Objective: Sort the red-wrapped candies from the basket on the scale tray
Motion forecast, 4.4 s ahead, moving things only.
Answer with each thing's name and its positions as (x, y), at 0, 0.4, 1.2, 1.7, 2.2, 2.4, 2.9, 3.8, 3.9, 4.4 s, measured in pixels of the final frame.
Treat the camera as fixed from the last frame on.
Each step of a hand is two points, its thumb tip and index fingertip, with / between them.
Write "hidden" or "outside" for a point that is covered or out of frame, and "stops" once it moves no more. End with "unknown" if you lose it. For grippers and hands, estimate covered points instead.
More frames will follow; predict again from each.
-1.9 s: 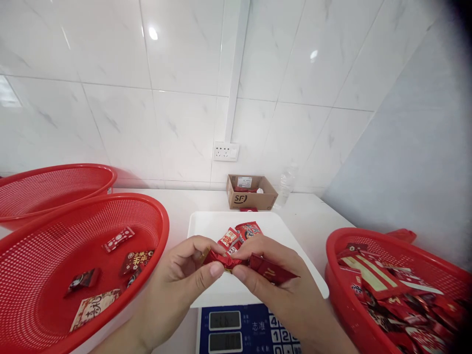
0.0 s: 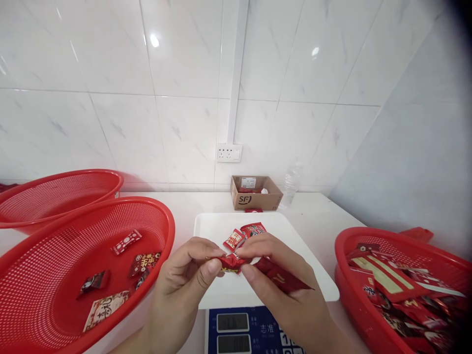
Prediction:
small red candy with yellow lettering: (231, 263) (231, 267) (228, 271) (229, 261) (231, 267) (231, 274) (239, 263) (228, 250) stops
dark red packet with gold lettering: (282, 276) (281, 283) (283, 295) (275, 281) (263, 268) (259, 270) (279, 257) (263, 264) (263, 269) (263, 272)
left hand: (218, 260)/(223, 261) (230, 272)/(230, 263) (232, 276)/(231, 269) (229, 264)/(232, 252) (236, 275)/(222, 226) (236, 277)/(221, 221) (241, 269)/(244, 277) (227, 256)/(227, 259) (227, 256)/(227, 259) (225, 251)/(225, 261)
right hand: (244, 264)/(239, 263) (240, 273)/(240, 276) (240, 280)/(242, 284) (238, 269)/(249, 273) (232, 268)/(228, 254) (232, 270)/(231, 275) (248, 247)/(248, 255) (260, 247)/(249, 247) (262, 247)/(251, 244) (272, 273)/(256, 264)

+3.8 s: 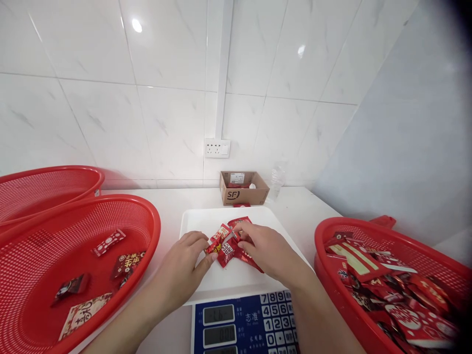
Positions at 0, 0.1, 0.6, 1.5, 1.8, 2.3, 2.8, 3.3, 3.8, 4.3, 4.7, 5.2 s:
left hand: (213, 251)/(214, 254) (213, 251)/(214, 254) (211, 246)/(212, 256) (213, 248)/(212, 253) (212, 249)/(210, 251) (210, 247)/(207, 254) (208, 247)/(209, 251) (206, 248)/(205, 253) (217, 263)/(221, 247) (219, 266)/(225, 251) stops
right hand: (246, 241)/(235, 241) (248, 240)/(237, 238) (256, 265)/(241, 257) (249, 250)/(248, 248) (250, 249)/(246, 248) (248, 250)/(244, 248) (247, 250)/(243, 247) (247, 249)/(243, 246) (248, 238)/(237, 228) (245, 240)/(238, 239) stops

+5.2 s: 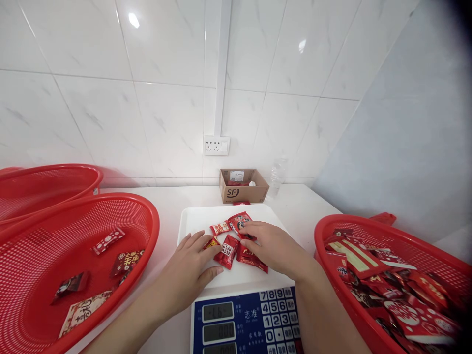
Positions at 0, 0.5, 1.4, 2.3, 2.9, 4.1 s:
dark red packet with gold lettering: (251, 257) (247, 252) (258, 256) (271, 256) (290, 260) (290, 260)
small red and cream candy: (220, 228) (220, 228) (220, 228) (224, 224) (225, 233) (228, 233)
left hand: (219, 266)/(224, 250) (220, 268)/(226, 252) (231, 267)/(228, 232) (225, 228)/(229, 224) (226, 232)/(227, 230) (236, 258)/(228, 236)
right hand: (245, 237)/(237, 237) (246, 255)/(232, 242) (251, 257)/(241, 241) (249, 249)/(251, 242) (244, 239)/(244, 238) (246, 236)/(241, 232)

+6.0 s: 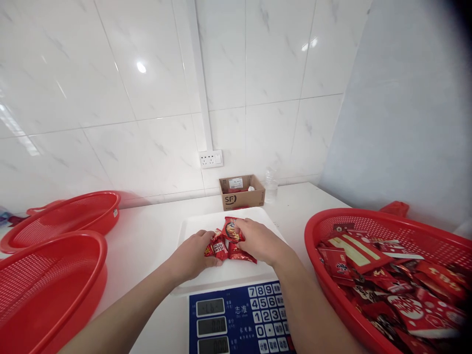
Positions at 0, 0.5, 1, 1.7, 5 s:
small red candy with yellow lettering: hidden hidden hidden (211, 248) (194, 261)
small red and cream candy: (218, 235) (217, 233) (216, 231) (213, 226) hidden
left hand: (220, 260)/(218, 238) (229, 256)/(222, 232) (222, 261)/(222, 234) (221, 259)/(223, 225) (183, 209)/(182, 202)
right hand: (244, 244)/(238, 238) (243, 239)/(236, 234) (244, 233)/(237, 235) (232, 242)/(224, 234) (241, 298)/(219, 266)

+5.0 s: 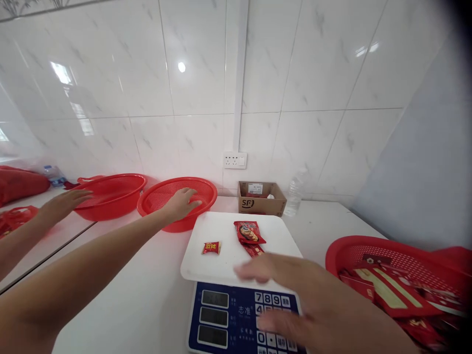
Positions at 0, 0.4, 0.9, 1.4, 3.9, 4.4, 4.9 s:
small red candy with yellow lettering: (212, 248) (218, 240) (238, 235) (239, 236) hidden hidden hidden
red snack packet with food picture: (249, 232) (249, 232) (250, 229) (249, 229) (184, 208) stops
left hand: (203, 201)/(202, 195) (217, 248)/(224, 243) (251, 226)/(249, 222) (252, 222)/(252, 225) unknown
right hand: (252, 293)/(234, 258) (253, 249)/(244, 229) (254, 252)/(242, 235) (250, 251)/(240, 233) (374, 318)/(377, 314) (369, 300)/(375, 290) (354, 293)/(353, 283)

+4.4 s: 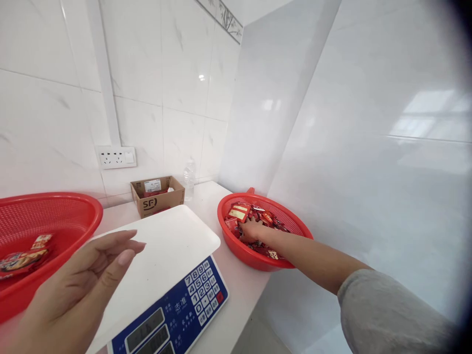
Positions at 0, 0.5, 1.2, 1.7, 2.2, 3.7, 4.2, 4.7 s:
red candy with round white logo: hidden hidden hidden (242, 200) (133, 239) (161, 266) stops
small red candy with dark picture: hidden hidden hidden hidden (164, 255) (159, 239) stops
right hand: (238, 231)/(238, 224) (233, 232)/(231, 227) (236, 222)/(235, 218) (235, 200)/(235, 201) (134, 240)/(135, 245) (169, 250)/(153, 253) unknown

